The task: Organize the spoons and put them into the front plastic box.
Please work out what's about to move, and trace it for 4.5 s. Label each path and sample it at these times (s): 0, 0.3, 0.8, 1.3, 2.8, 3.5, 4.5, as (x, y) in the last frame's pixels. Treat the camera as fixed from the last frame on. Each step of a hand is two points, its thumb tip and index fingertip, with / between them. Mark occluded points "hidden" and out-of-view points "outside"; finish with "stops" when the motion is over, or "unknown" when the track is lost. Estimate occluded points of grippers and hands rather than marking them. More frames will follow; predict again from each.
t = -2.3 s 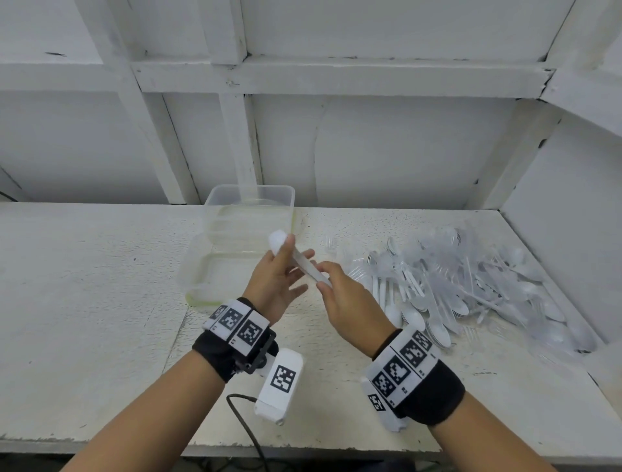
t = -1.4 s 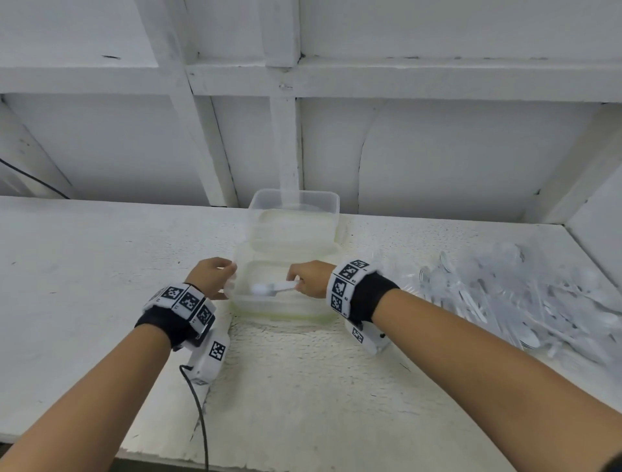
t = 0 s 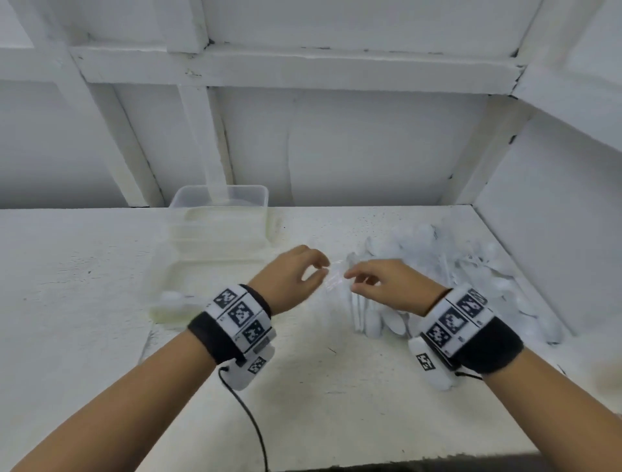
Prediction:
bunch of white plastic spoons: hidden hidden hidden (321, 263) (321, 267) (326, 270) (367, 341)
left hand: (327, 267)/(329, 262) (380, 320)/(390, 303) (373, 333)/(374, 325) (332, 247)/(332, 248) (341, 249)/(341, 252) (342, 271)/(335, 261) (364, 339)/(364, 332)
right hand: (350, 286)/(342, 275) (420, 325)/(411, 316) (410, 317)/(402, 309) (403, 349)/(401, 335) (420, 347)/(408, 325) (388, 327)/(386, 330) (413, 302)/(405, 296)

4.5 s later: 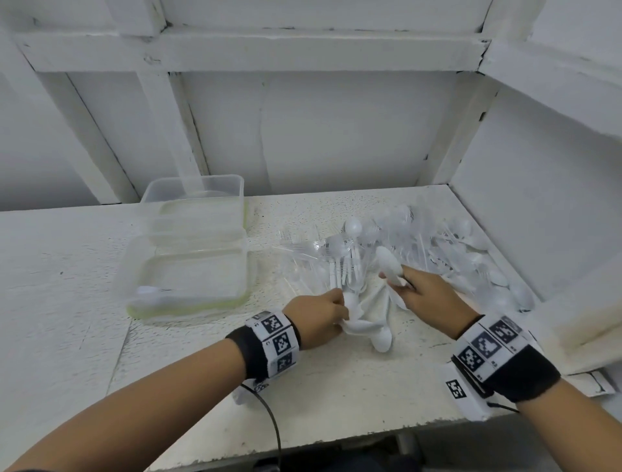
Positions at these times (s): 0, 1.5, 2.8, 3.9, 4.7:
bunch of white plastic spoons: (346, 321) (270, 260) (282, 260) (290, 263) (288, 258)
left hand: (343, 320)/(343, 313) (272, 235)/(278, 252) (276, 241)/(292, 250) (286, 243)/(307, 246) (285, 245)/(300, 240)
right hand: (388, 280)/(381, 275) (281, 274)/(291, 254) (280, 243)/(277, 250) (291, 245)/(290, 247) (298, 245)/(296, 247)

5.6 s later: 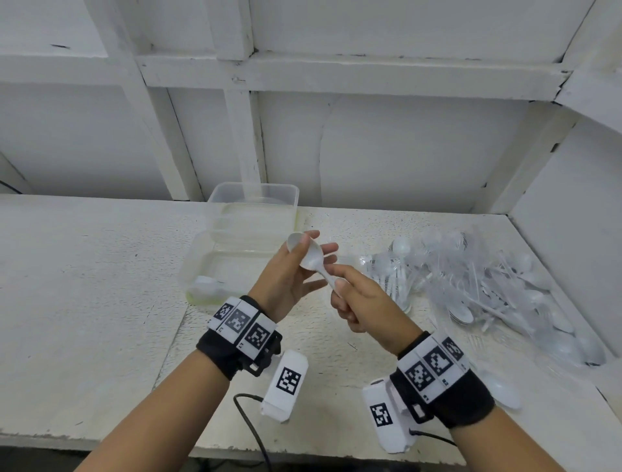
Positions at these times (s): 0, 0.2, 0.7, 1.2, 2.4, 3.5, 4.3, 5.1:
bunch of white plastic spoons: (323, 272) (321, 273) (284, 257) (243, 231) (236, 278) (240, 282) stops
bunch of white plastic spoons: hidden hidden hidden hidden hidden hidden (455, 273) (400, 296)
white plastic spoon: (491, 383) hidden hidden hidden hidden (478, 369) (456, 273) hidden
left hand: (313, 226)/(321, 231) (302, 237)/(315, 230) (272, 227)/(277, 235) (186, 203)/(199, 219) (188, 249)/(191, 247) (419, 308)/(418, 306) (390, 326)/(401, 311) (331, 238)/(331, 233)
right hand: (337, 276)/(318, 267) (331, 273)/(311, 276) (299, 254)/(288, 258) (259, 234)/(255, 232) (243, 273)/(239, 268) (492, 384)/(498, 369) (475, 247)/(468, 242) (393, 298)/(406, 309)

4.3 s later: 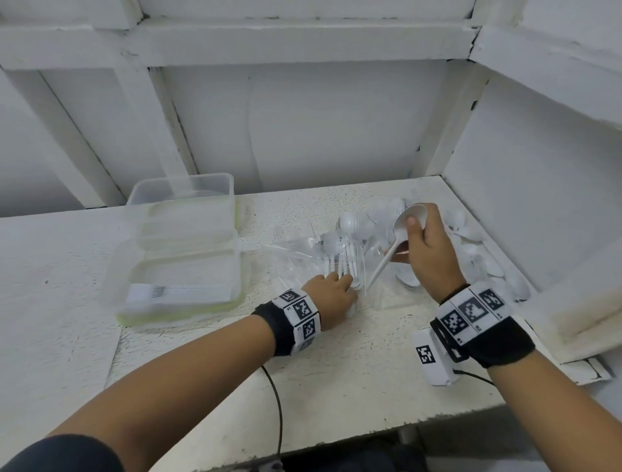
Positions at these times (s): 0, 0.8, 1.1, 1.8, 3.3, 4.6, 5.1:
bunch of white plastic spoons: (397, 243) (350, 273) (333, 281) (379, 253) (345, 260) (378, 233) (400, 218)
left hand: (345, 304)/(354, 287) (270, 228)/(269, 222) (249, 227)/(257, 227) (327, 283)/(319, 284) (286, 282)/(285, 289) (293, 266)/(290, 274) (308, 278)/(306, 278)
right hand: (411, 215)/(405, 211) (344, 276)/(357, 286) (330, 285)/(342, 294) (379, 258)/(373, 263) (347, 267)/(345, 265) (375, 236)/(375, 231) (383, 216)/(393, 217)

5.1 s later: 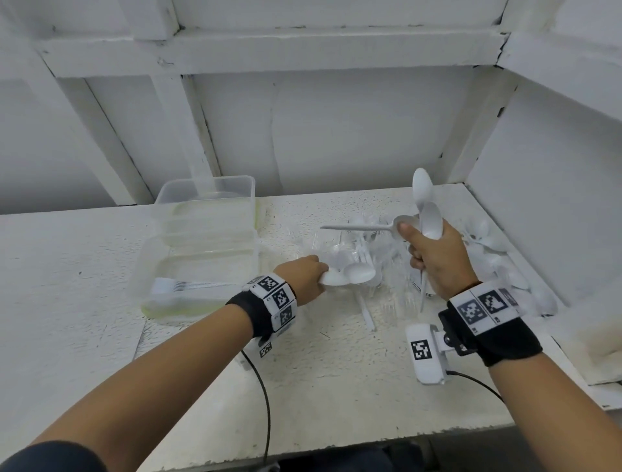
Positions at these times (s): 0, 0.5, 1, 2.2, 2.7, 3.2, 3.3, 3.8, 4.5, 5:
bunch of white plastic spoons: (420, 224) (351, 237) (342, 235) (277, 274) (273, 281) (258, 271) (259, 271) (253, 285) (275, 293) (279, 307)
left hand: (324, 281)/(322, 281) (314, 258)/(312, 266) (280, 256)/(290, 271) (295, 253)/(312, 286) (297, 257)/(299, 286) (273, 239)/(286, 248) (272, 239)/(291, 255) (266, 244)/(279, 265) (285, 250)/(309, 274) (318, 272)/(311, 305)
right hand: (402, 221)/(412, 222) (351, 228)/(344, 218) (337, 223)/(332, 227) (286, 241)/(286, 252) (298, 228)/(297, 221) (286, 257)/(287, 248) (283, 256)/(279, 251) (292, 252)/(292, 259) (280, 242)/(285, 223) (278, 235)/(287, 246)

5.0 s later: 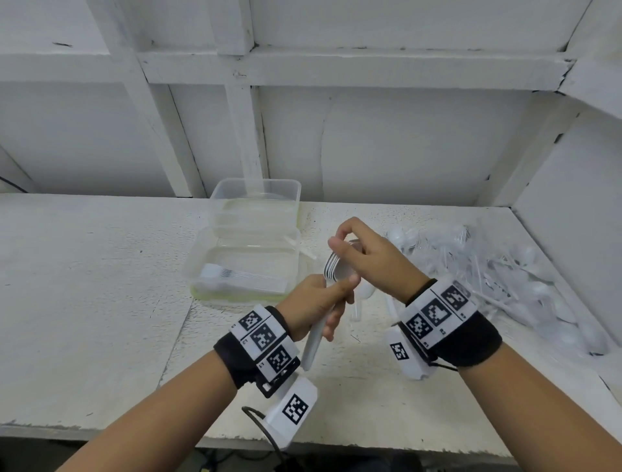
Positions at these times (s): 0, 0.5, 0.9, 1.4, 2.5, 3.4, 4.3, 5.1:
bunch of white plastic spoons: (327, 297) (329, 304) (273, 243) (244, 224) (243, 270) (237, 268) stops
white plastic spoon: hidden hidden hidden hidden hidden hidden (373, 284) (361, 268)
white plastic spoon: (391, 307) (391, 307) (391, 307) (391, 307) (391, 307) (391, 307) hidden (407, 313)
left hand: (361, 273)/(351, 303) (360, 280)/(358, 308) (275, 225)/(292, 239) (235, 223)/(246, 241) (193, 247)/(196, 245) (326, 234)/(331, 232) (372, 293)/(357, 301) (352, 275)/(348, 280)
right hand: (329, 234)/(334, 245) (326, 230)/(331, 246) (284, 259)/(287, 249) (269, 234)/(264, 237) (255, 262)/(251, 264) (355, 247)/(346, 233) (408, 285)/(405, 295) (394, 299)/(402, 316)

